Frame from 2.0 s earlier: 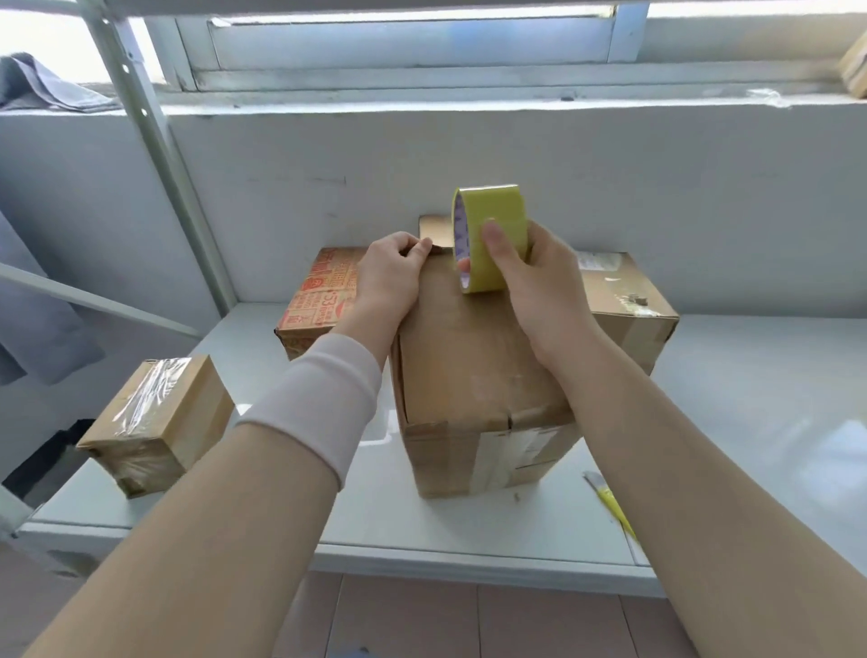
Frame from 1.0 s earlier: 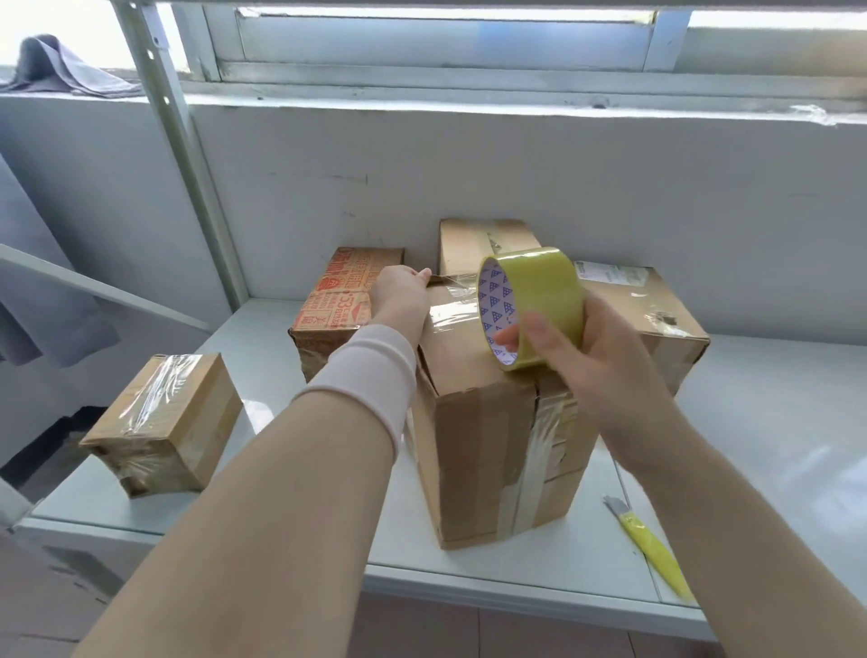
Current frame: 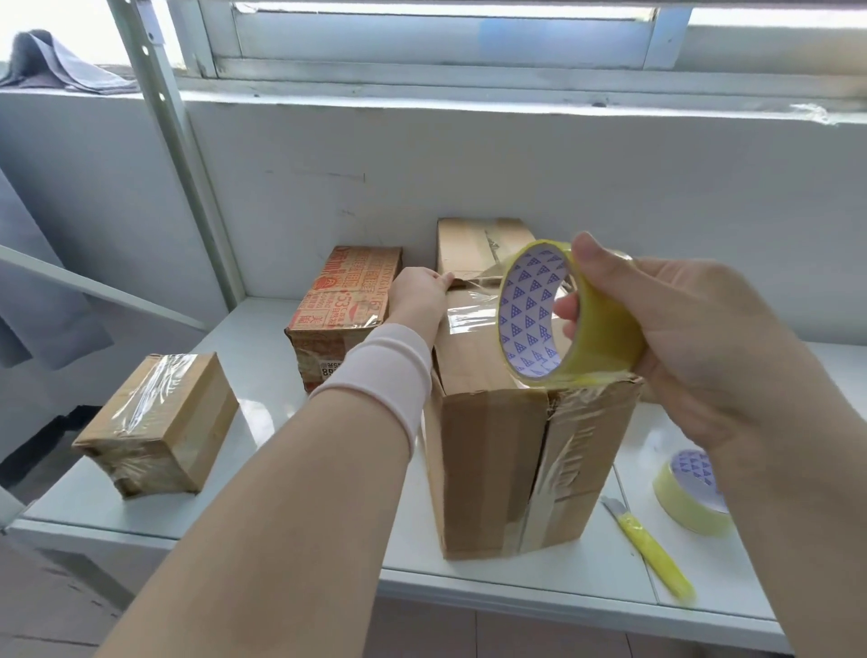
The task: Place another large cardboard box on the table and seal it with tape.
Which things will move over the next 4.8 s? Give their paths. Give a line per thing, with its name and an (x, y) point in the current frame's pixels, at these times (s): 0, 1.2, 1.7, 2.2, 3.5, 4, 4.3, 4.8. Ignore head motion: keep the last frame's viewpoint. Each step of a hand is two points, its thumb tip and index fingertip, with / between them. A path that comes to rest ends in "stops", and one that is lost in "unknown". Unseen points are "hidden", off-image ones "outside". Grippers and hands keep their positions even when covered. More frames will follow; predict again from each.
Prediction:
large brown cardboard box: (526, 423) (533, 415) (551, 445) (523, 438) (544, 429) (555, 418) stops
yellowish packing tape roll: (569, 315) (647, 312) (654, 330) (654, 418) (580, 591) (580, 566) (588, 564) (587, 564)
yellow utility knife: (650, 549) (650, 549) (650, 549) (650, 549) (650, 549) (650, 549) (646, 548) (670, 520)
left hand: (448, 270)/(444, 287) (487, 283)/(468, 274) (587, 364)/(529, 355) (507, 345)/(530, 340) (543, 355)/(540, 340) (576, 481)/(572, 471) (566, 481)/(573, 479) (561, 489)/(572, 501)
right hand: (579, 242)/(550, 299) (612, 202)/(615, 288) (607, 209)/(611, 301) (629, 296)/(611, 372) (580, 542)/(567, 579) (611, 558)/(567, 582) (675, 539)/(673, 534) (670, 538)/(689, 526)

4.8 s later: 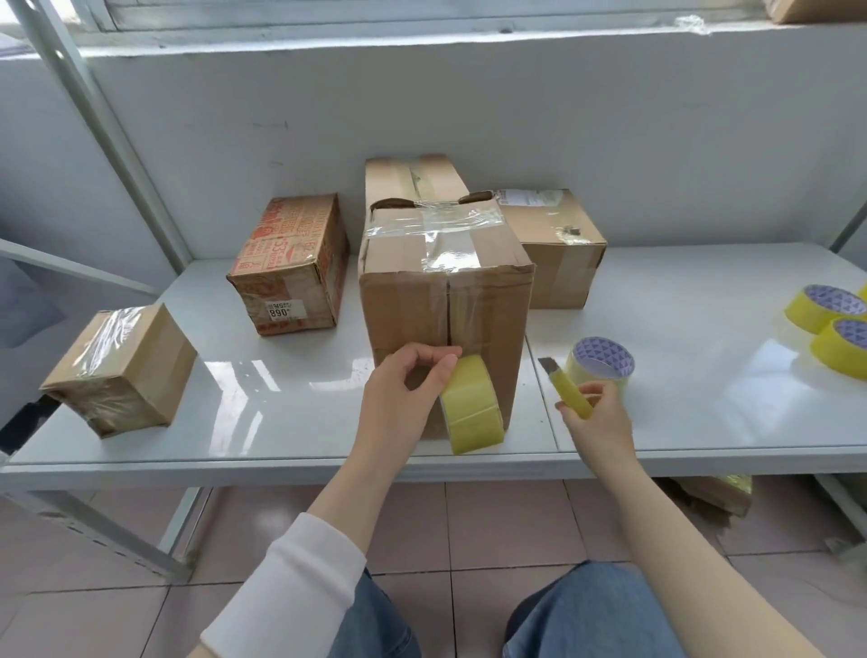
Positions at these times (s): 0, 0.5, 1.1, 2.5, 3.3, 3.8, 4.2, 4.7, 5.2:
large brown cardboard box: (447, 305) (447, 305) (447, 305) (447, 305) (447, 305) (447, 305) (447, 305) (447, 305) (444, 264)
yellowish packing tape roll: (471, 404) (469, 403) (463, 409) (494, 438) (615, 430) (580, 348) (556, 363) (553, 356) (553, 356)
yellow utility knife: (568, 389) (493, 326) (475, 322) (520, 336) (628, 337) (600, 299) (593, 349) stops
left hand: (451, 354)/(458, 360) (446, 343)/(456, 345) (441, 339)/(450, 351) (492, 365)/(502, 377) (618, 377)/(617, 375) (587, 367)/(571, 342) (551, 393)/(573, 370) (421, 194)/(419, 176) (381, 305)/(345, 248)
right hand: (561, 398)/(577, 388) (499, 324)/(489, 310) (495, 316)/(487, 307) (517, 335)/(515, 327) (638, 338)/(626, 332) (610, 297)/(604, 296) (604, 333)/(596, 338) (527, 214)/(509, 247) (513, 308)/(531, 248)

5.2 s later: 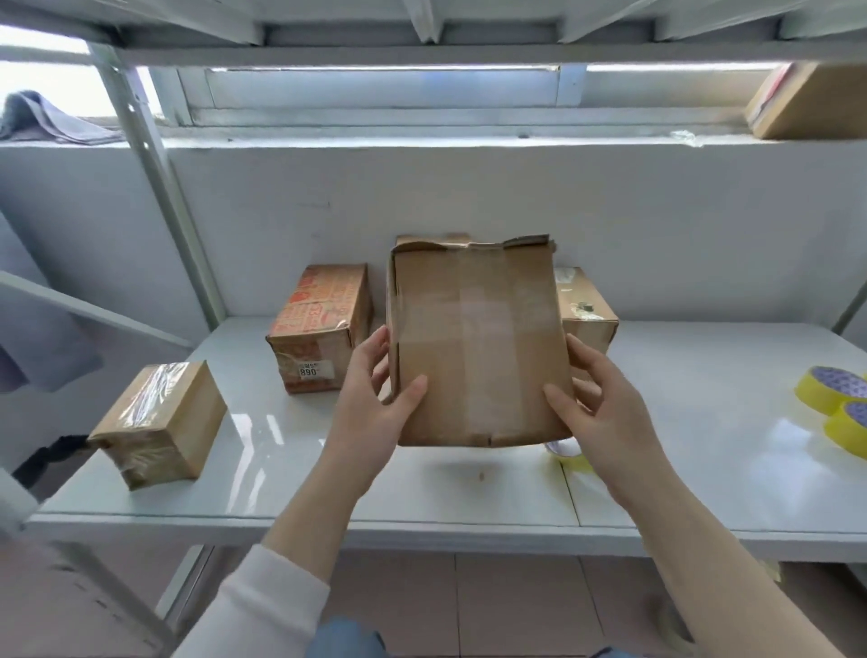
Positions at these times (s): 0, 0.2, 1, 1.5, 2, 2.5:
large brown cardboard box: (478, 343) (480, 422) (486, 457) (486, 457) (486, 457) (451, 424)
left hand: (420, 378)/(390, 325) (426, 467)/(387, 399) (438, 352)/(450, 318) (485, 369)/(490, 332) (433, 362)/(409, 326) (395, 379)/(408, 380)
right hand: (541, 386)/(556, 333) (539, 482)/(552, 414) (553, 439)/(547, 380) (497, 440)/(479, 397) (543, 405)/(549, 362) (509, 402)/(489, 400)

